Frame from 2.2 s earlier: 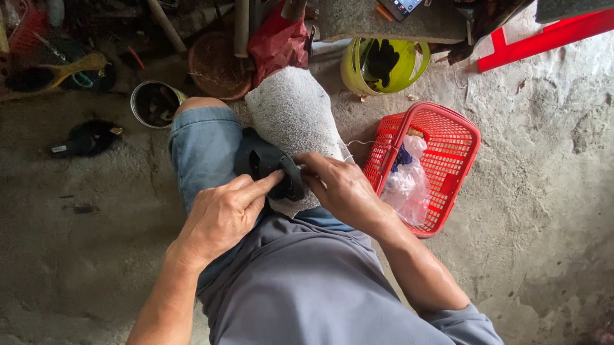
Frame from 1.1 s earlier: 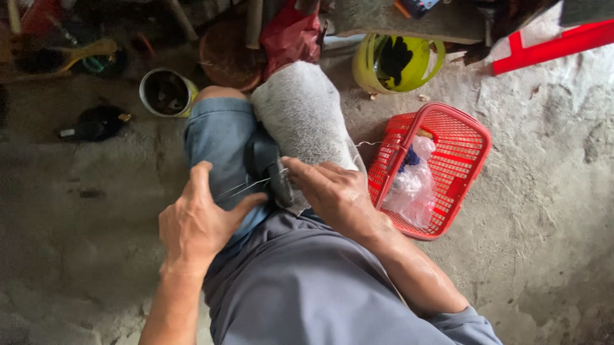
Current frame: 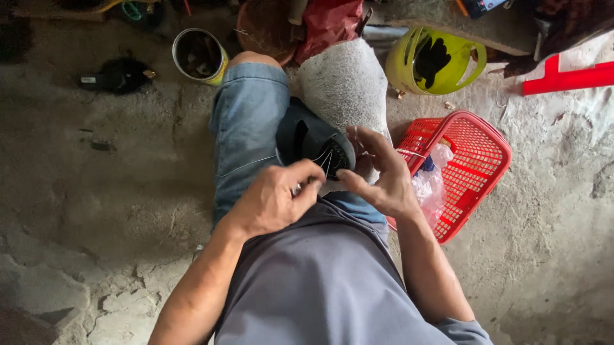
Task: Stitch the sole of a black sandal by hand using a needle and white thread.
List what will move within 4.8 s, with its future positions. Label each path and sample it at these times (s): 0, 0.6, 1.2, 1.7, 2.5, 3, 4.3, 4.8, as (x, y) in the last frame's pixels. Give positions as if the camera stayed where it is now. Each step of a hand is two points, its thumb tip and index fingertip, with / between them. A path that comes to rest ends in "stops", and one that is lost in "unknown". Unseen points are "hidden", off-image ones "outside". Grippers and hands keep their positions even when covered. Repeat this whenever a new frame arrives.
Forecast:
black sandal: (315, 142) (311, 141) (315, 142) (313, 142) (323, 148) (319, 150) stops
metal stitching needle: (296, 189) (330, 173) (337, 173) (298, 187) hidden hidden hidden (333, 213)
white thread: (322, 160) (319, 155) (326, 151) (332, 168) (264, 189) hidden (260, 190) (257, 191)
left hand: (318, 184)/(326, 181) (317, 164)/(308, 164) (324, 156)/(318, 150) (327, 187)/(323, 189) (174, 241)/(186, 239) unknown
right hand: (341, 174)/(356, 123) (335, 176)/(344, 135) (340, 174)/(347, 133) (338, 178)/(345, 137) (354, 174)/(355, 145) (350, 176)/(350, 147) (400, 171)/(393, 170) (347, 194)/(363, 188)

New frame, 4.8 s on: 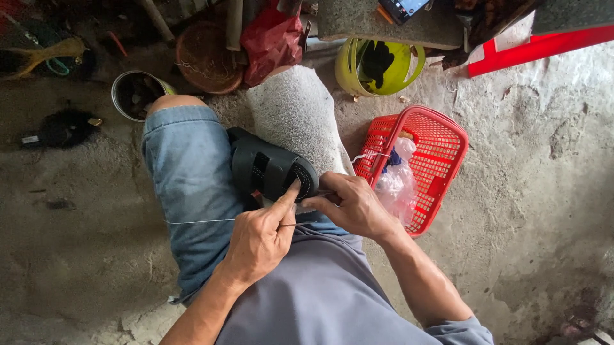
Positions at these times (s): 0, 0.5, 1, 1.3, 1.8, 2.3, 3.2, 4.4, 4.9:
black sandal: (272, 169) (279, 171) (286, 175) (283, 174) (281, 178) (282, 177) (280, 170) (284, 179) (282, 178)
metal stitching needle: (296, 224) (297, 226) (239, 164) (304, 178) (307, 186) (310, 176) (302, 180) hidden hidden
white thread: (211, 220) (214, 222) (278, 174) (237, 169) (237, 169) (237, 169) (237, 169) (237, 169) (290, 171)
left hand: (288, 207)/(302, 184) (295, 206)/(308, 182) (238, 197)/(235, 175) (285, 214)/(292, 182) (285, 214)/(298, 192) (289, 207)/(302, 183) (277, 215)/(298, 182) (275, 207)/(298, 182) (276, 205)/(298, 181)
right hand: (307, 203)/(322, 194) (316, 197)/(327, 200) (328, 181)/(339, 190) (326, 178)/(338, 192) (328, 178)/(326, 190) (329, 178)/(331, 192) (314, 189)/(321, 188) (321, 180)/(324, 160) (338, 196)/(330, 192)

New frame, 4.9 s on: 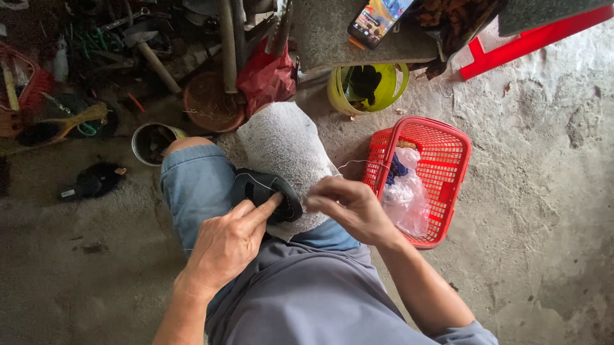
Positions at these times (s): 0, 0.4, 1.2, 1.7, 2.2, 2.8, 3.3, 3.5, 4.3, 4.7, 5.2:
black sandal: (266, 195) (265, 196) (261, 201) (248, 205) (237, 200) (245, 195) (249, 190) (248, 190) (241, 199) stops
metal stitching needle: hidden hidden (258, 212) (211, 240) (203, 239) (261, 235) (268, 210) (268, 207) (248, 237) (232, 280) (64, 337)
white thread: (264, 186) (263, 185) (279, 202) (250, 207) (236, 201) (261, 202) (235, 181) (234, 180) (251, 216) (253, 220) (184, 246)
left hand: (263, 219)/(280, 195) (261, 221)/(279, 196) (264, 222)/(238, 224) (232, 234)/(216, 241) (219, 225)/(223, 226) (260, 221)/(261, 224) (242, 198)/(243, 186) (244, 194)/(246, 182) (254, 240)/(247, 238) (259, 278)/(245, 282) (72, 326)/(81, 338)
right hand: (311, 204)/(305, 201) (301, 193)/(293, 182) (291, 208)/(284, 180) (302, 220)/(283, 222) (264, 230)/(256, 174) (274, 225)/(266, 174) (274, 224)/(265, 173) (274, 223)/(265, 171) (271, 231)/(259, 181) (274, 225)/(262, 176) (271, 224)/(259, 173)

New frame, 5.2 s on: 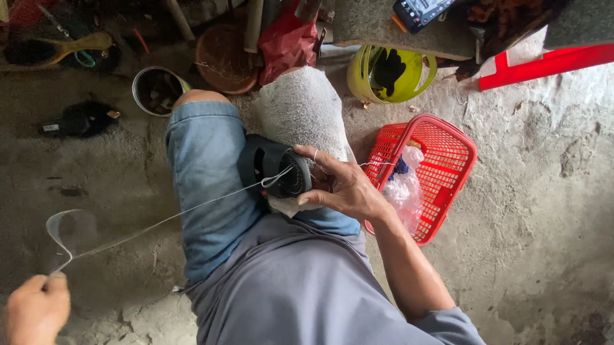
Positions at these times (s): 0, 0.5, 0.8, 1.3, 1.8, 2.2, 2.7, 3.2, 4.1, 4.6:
black sandal: (274, 168) (281, 166) (279, 164) (280, 165) (281, 162) (283, 158) (279, 159) (278, 160) (280, 164) (286, 165)
metal stitching needle: (48, 284) (284, 209) (293, 209) (289, 210) (308, 205) (305, 168) (304, 166) (304, 165) hidden hidden
white thread: (192, 209) (278, 176) (292, 176) (216, 201) (211, 203) (226, 163) (226, 163) (226, 163) (236, 181) (298, 161)
left hand: (59, 274)/(66, 287) (268, 193)/(264, 162) (285, 192)/(288, 184) (292, 193)/(302, 181) (297, 189)/(307, 174) (296, 194)/(307, 171) (279, 190)/(300, 171) (278, 189)/(299, 171) (291, 185)/(311, 173) (293, 192)/(312, 171)
right hand: (301, 201)/(297, 147) (305, 200)/(305, 144) (303, 201)/(307, 146) (402, 170)/(388, 176) (311, 187)/(322, 173) (323, 179)/(331, 179) (318, 173)/(321, 175) (316, 173)/(319, 178) (326, 177)/(336, 179) (357, 142)/(357, 135)

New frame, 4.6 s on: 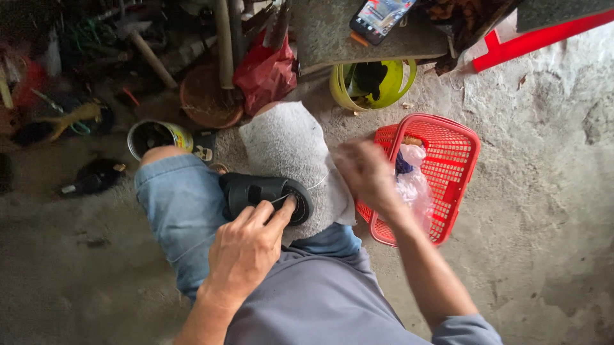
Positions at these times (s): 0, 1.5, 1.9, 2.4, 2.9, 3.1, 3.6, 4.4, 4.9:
black sandal: (266, 198) (275, 201) (273, 205) (273, 204) (274, 208) (269, 204) (264, 201) (271, 194) (268, 194)
metal stitching needle: hidden hidden (276, 213) (274, 212) (232, 224) (197, 240) (266, 220) (208, 226) (280, 228)
white thread: (283, 187) (266, 189) (302, 224) (267, 193) (259, 209) (243, 214) (264, 196) (268, 192) (259, 196)
left hand: (276, 223)/(292, 200) (268, 221)/(272, 212) (279, 219)/(270, 215) (280, 221)/(270, 218) (259, 225)/(216, 216) (233, 230)/(196, 231) (269, 215)/(260, 189) (227, 215)/(224, 206) (273, 214)/(276, 202)
right hand: (340, 157)/(340, 150) (311, 217)/(300, 191) (332, 235)/(320, 238) (303, 206)/(294, 194) (300, 212)/(293, 191) (308, 209)/(295, 201) (293, 237)/(294, 216) (301, 206)/(298, 165) (300, 204)/(295, 164)

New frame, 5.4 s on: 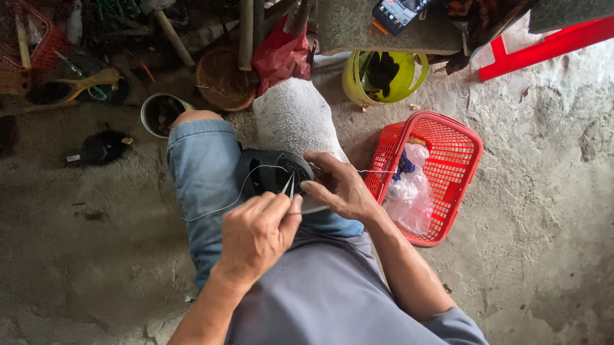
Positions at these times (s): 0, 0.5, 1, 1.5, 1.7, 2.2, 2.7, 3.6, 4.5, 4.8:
black sandal: (275, 173) (277, 172) (276, 174) (270, 177) (271, 177) (265, 174) (262, 174) (280, 177) (305, 290) (292, 226)
metal stitching needle: (302, 213) (318, 183) (252, 244) (64, 262) (110, 250) (262, 213) (270, 208) (286, 211) (107, 330) (138, 244)
white thread: (288, 185) (263, 165) (281, 197) (190, 219) (235, 198) (286, 181) (197, 210) (303, 184) (235, 218) (216, 187)
left hand: (298, 200)/(284, 219) (284, 170)/(286, 162) (272, 236)/(268, 239) (80, 271)/(72, 270) (142, 222)/(133, 205) (276, 195)/(281, 193) (276, 193)/(285, 183) (293, 201)/(302, 191) (141, 297)/(138, 276) (152, 226)/(156, 214)
right hand: (307, 186)/(302, 156) (305, 185)/(301, 154) (304, 186)/(304, 159) (297, 190)/(297, 163) (299, 191)/(299, 163) (313, 178)/(316, 163) (365, 153)/(352, 154) (312, 194)/(324, 192) (309, 252)/(323, 229) (286, 176)/(308, 178)

